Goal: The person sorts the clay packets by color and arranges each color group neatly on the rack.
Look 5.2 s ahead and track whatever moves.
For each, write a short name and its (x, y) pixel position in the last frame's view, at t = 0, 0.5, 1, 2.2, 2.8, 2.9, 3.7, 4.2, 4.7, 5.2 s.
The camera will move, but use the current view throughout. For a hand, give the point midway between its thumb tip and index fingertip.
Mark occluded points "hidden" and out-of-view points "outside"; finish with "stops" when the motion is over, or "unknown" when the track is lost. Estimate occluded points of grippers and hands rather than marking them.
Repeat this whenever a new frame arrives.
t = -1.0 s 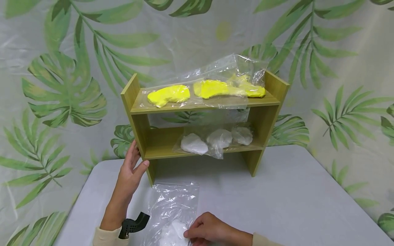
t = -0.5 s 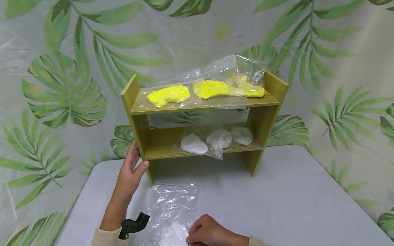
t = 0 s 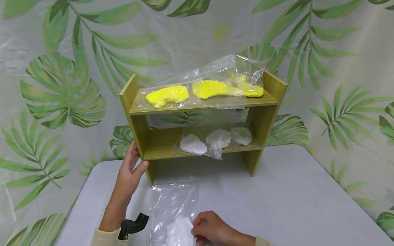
white clay in clear plastic bag: (178, 227) (186, 223) (194, 224) (199, 213) (201, 216) (201, 217) (199, 174) (191, 146) (182, 130) (178, 136)
right hand: (196, 231) (197, 222) (202, 224) (209, 210) (211, 211) (212, 211) (212, 168) (202, 141) (193, 123) (187, 131)

